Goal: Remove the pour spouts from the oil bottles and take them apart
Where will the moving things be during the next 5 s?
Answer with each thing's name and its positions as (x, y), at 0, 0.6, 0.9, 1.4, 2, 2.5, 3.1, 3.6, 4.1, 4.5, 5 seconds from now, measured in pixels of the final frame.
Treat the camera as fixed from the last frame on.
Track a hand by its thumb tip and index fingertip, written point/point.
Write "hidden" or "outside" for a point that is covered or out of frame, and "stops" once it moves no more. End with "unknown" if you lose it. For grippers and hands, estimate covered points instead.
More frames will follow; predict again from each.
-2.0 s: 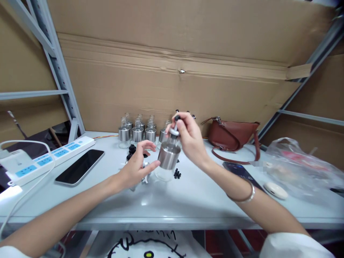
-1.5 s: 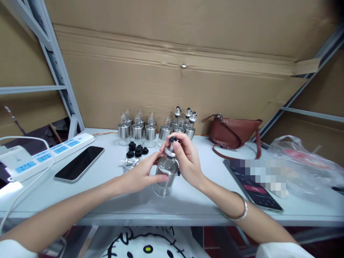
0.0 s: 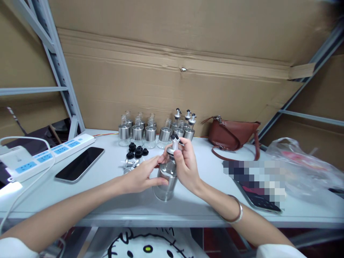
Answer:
glass oil bottle with steel sleeve: (167, 178) (168, 178) (168, 177) (168, 177) (167, 131) (166, 134) stops
silver pour spout: (174, 147) (180, 136) (183, 139) (200, 130) (211, 126) (208, 127) (193, 130) (164, 156) (160, 170) (164, 175) (165, 179)
black spout lever cap: (175, 137) (181, 128) (184, 130) (201, 122) (214, 117) (210, 118) (193, 122) (164, 147) (163, 158) (166, 162) (167, 167)
black ribbed spout stopper: (172, 156) (178, 145) (183, 147) (200, 138) (210, 133) (207, 134) (193, 138) (162, 163) (155, 177) (160, 182) (161, 186)
left hand: (170, 183)/(169, 166) (170, 184)/(171, 164) (169, 182)/(172, 159) (169, 182)/(166, 139) (171, 129)/(170, 113) (171, 133)/(171, 122) (169, 133)/(170, 120) (167, 166)/(166, 157) (166, 178)/(159, 172) (166, 182)/(160, 176) (166, 188)/(163, 181)
right hand: (176, 149)/(175, 142) (184, 137)/(177, 141) (194, 135)/(178, 141) (212, 126)/(195, 131) (223, 123)/(207, 126) (220, 124)/(204, 127) (197, 128)/(190, 130) (162, 159)/(167, 157) (164, 175)/(162, 153) (169, 174)/(161, 160) (172, 174)/(164, 169)

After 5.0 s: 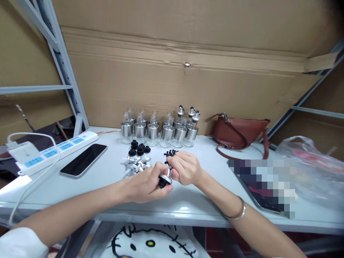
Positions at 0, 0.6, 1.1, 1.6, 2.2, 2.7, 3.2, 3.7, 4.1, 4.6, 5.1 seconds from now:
silver pour spout: (167, 176) (155, 161) (159, 168) (161, 172) (160, 169) (160, 166) (164, 156) (165, 158) (167, 156) (169, 158) (166, 156)
black spout lever cap: (169, 164) (183, 150) (185, 157) hidden hidden hidden hidden hidden hidden hidden hidden
black ribbed spout stopper: (162, 183) hidden hidden (157, 175) hidden hidden hidden (162, 162) (164, 164) (165, 166) hidden
left hand: (167, 185)/(164, 178) (157, 164)/(151, 168) (160, 169)/(158, 173) (165, 174)/(162, 175) (156, 175)/(160, 171) (155, 172)/(160, 168) (161, 161)/(162, 158) (166, 165)/(163, 161) (164, 152)/(164, 164) (168, 159)/(163, 161) (159, 155)/(164, 155)
right hand: (173, 171)/(165, 167) (183, 146)/(183, 150) (189, 157)/(185, 159) unknown

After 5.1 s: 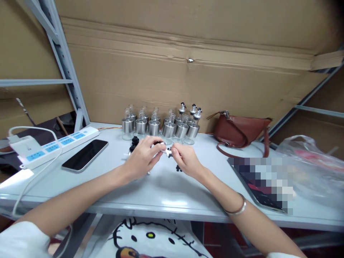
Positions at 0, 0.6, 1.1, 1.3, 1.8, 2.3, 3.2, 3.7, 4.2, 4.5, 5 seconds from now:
silver pour spout: (167, 152) (164, 152) (165, 152) (164, 156) (163, 167) (152, 145) stops
small black spout plug: (168, 149) (168, 150) (168, 151) (168, 151) (172, 145) (176, 140) (182, 161) (181, 161) (176, 160) (176, 160) (180, 162)
black ribbed spout stopper: hidden hidden hidden hidden (157, 172) (150, 150) stops
left hand: (160, 152)/(165, 151) (160, 152)/(165, 151) (163, 154)/(164, 156) (166, 154)/(166, 160) (168, 162)/(168, 172) (154, 141)/(156, 144) stops
right hand: (171, 148)/(176, 158) (167, 150)/(172, 164) (169, 150)/(172, 159) (171, 151)/(171, 160) (173, 160)/(173, 167) (178, 140)/(177, 142) (187, 160)/(182, 162) (189, 160)/(184, 163) (179, 159)/(176, 160) (179, 160)/(175, 160) (187, 165)/(180, 164)

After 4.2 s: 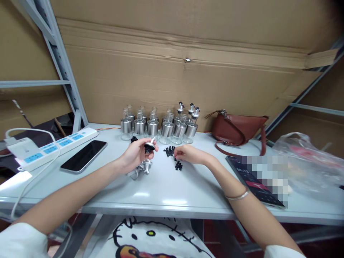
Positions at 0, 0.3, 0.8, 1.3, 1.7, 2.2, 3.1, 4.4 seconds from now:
silver pour spout: (151, 143) (152, 143) (152, 145) (151, 145) (152, 146) (157, 161) (161, 164) (169, 140)
black ribbed spout stopper: (149, 149) (149, 149) (149, 150) (148, 150) (148, 150) (152, 163) (157, 163) (135, 127)
left hand: (152, 140)/(154, 144) (153, 140)/(154, 144) (153, 141)/(155, 145) (154, 140)/(155, 146) (154, 141)/(155, 147) (163, 145)/(160, 155) (158, 163)/(148, 163) (137, 127)/(134, 127)
right hand: (178, 158)/(175, 159) (178, 160)/(174, 159) (185, 164)/(179, 163) (187, 163)/(179, 161) (186, 169)/(178, 164) (158, 161)/(163, 164) (160, 162)/(161, 169) (175, 141)/(170, 140)

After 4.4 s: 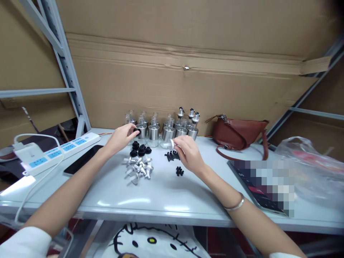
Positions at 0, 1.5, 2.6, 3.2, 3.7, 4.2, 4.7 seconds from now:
silver pour spout: (170, 145) (159, 162) (153, 162) stops
black ribbed spout stopper: (137, 132) (134, 148) (134, 146) hidden hidden hidden hidden
glass oil bottle with steel sleeve: (179, 124) (179, 124) (179, 124) (179, 123) (179, 116) (180, 123) (181, 133)
silver pour spout: (181, 113) (181, 113) (181, 113) (181, 112) (184, 100) (186, 107) (190, 116)
black spout lever cap: (181, 108) (181, 108) (181, 108) (181, 107) (185, 93) (187, 100) (191, 110)
left hand: (139, 132)/(136, 132) (134, 149)/(134, 151) (135, 148)/(136, 149) (135, 144)/(136, 147) (140, 138)/(141, 140) (142, 139)/(144, 141) (143, 141)/(145, 141)
right hand: (176, 146)/(171, 144) (161, 163)/(161, 164) (170, 148)/(167, 145) (180, 113)/(183, 107) (180, 103)/(184, 95) unknown

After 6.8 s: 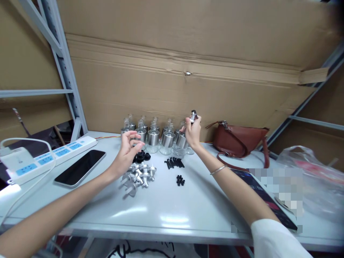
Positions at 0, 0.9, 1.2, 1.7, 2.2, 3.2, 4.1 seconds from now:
silver pour spout: (193, 118) (166, 165) (162, 170) (164, 185) (167, 192) (156, 170) (156, 171)
black spout lever cap: (194, 112) (164, 155) (166, 162) (170, 176) (177, 168) (184, 161) (183, 164)
left hand: (141, 143)/(136, 135) (167, 178)/(168, 165) (158, 177)/(167, 174) (167, 190)/(164, 188) (172, 206)/(171, 195) (156, 177)/(157, 173) (157, 180)/(156, 175)
right hand: (188, 117)/(190, 118) (159, 172)/(170, 169) (169, 171)/(169, 170) (167, 189)/(170, 172) (171, 184)/(171, 186) (187, 161)/(189, 165) (186, 160)/(187, 167)

